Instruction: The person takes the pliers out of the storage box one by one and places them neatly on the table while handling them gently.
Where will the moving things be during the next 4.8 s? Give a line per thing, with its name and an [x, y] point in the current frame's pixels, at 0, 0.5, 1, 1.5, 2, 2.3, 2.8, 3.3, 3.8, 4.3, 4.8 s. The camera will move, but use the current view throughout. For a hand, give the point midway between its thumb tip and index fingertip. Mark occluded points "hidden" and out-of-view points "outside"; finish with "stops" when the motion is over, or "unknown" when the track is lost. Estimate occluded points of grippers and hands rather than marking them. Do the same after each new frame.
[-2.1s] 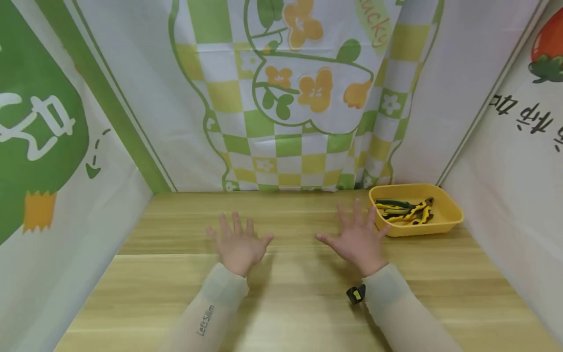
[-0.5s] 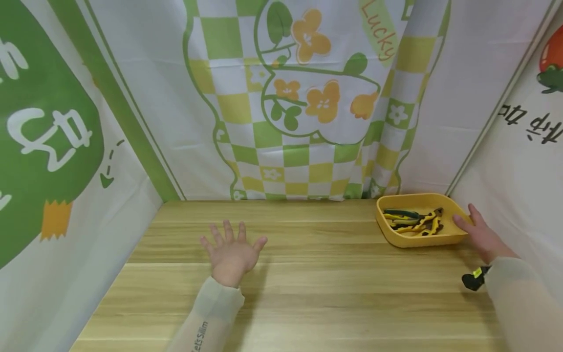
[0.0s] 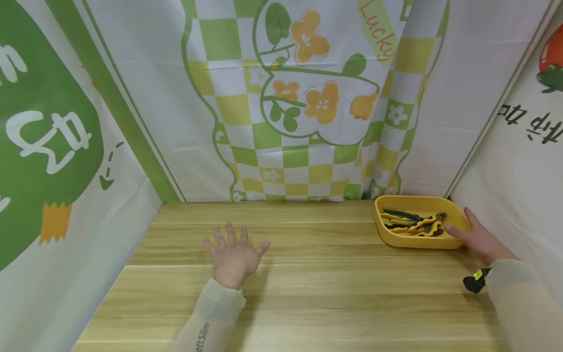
yellow plastic storage box: [421, 222] [422, 222] [413, 223] [397, 224] [381, 228] [377, 228] [374, 227] [365, 229] [355, 232] [347, 235] [338, 239]
right hand: [444, 215] [445, 221] [435, 223] [417, 224] [402, 228] [397, 227] [394, 227] [386, 228] [377, 230] [368, 233] [360, 237]

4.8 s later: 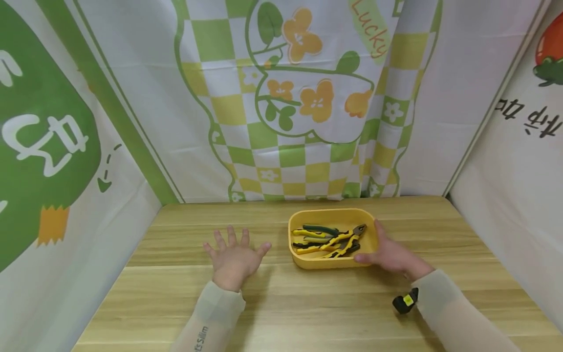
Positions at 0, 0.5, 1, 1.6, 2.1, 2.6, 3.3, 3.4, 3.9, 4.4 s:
yellow plastic storage box: [333, 238] [332, 239] [327, 242] [321, 246] [317, 252] [314, 257] [314, 259] [314, 259] [314, 268] [317, 270]

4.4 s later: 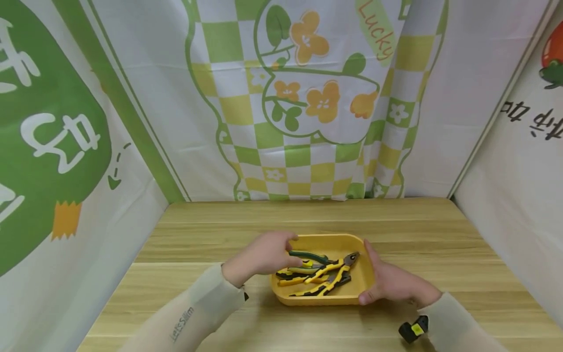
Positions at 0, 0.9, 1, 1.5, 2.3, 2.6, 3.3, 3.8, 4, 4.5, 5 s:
yellow and black combination pliers: [333, 268] [333, 268] [333, 268] [333, 268] [334, 268] [335, 266] [335, 260] [327, 243] [311, 230] [246, 228] [218, 262]
left hand: [293, 249] [305, 261] [307, 262] [306, 267] [315, 266] [310, 267] [310, 259] [298, 246] [285, 240] [225, 241] [198, 275]

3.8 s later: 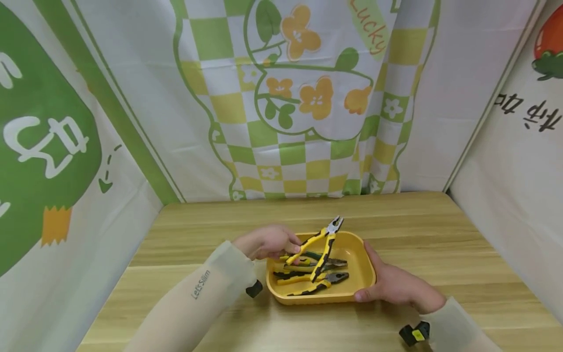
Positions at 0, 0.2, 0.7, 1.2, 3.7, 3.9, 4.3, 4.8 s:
yellow and black combination pliers: [322, 242] [305, 229] [240, 228] [213, 264] hidden [149, 273] [145, 275] [145, 275]
left hand: [294, 245] [281, 239] [221, 242] [194, 277] unknown

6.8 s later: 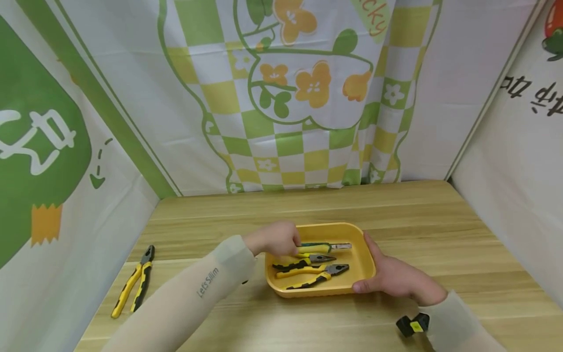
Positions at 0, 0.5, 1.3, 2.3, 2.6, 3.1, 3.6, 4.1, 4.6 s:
green and yellow handled pliers: [322, 247] [319, 232] [298, 205] [235, 219] [234, 227] [231, 231] [235, 231] [234, 231] [231, 234]
left hand: [286, 249] [290, 236] [270, 215] [214, 220] [213, 230] [206, 246] [226, 244] [228, 252] [223, 253]

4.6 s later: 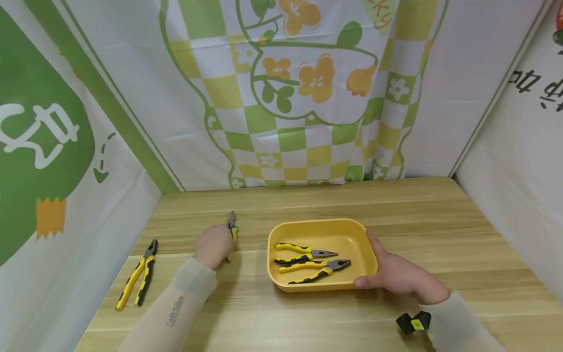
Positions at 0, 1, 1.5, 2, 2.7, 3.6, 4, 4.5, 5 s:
green and yellow handled pliers: [233, 230] hidden hidden [166, 259] [168, 255] stops

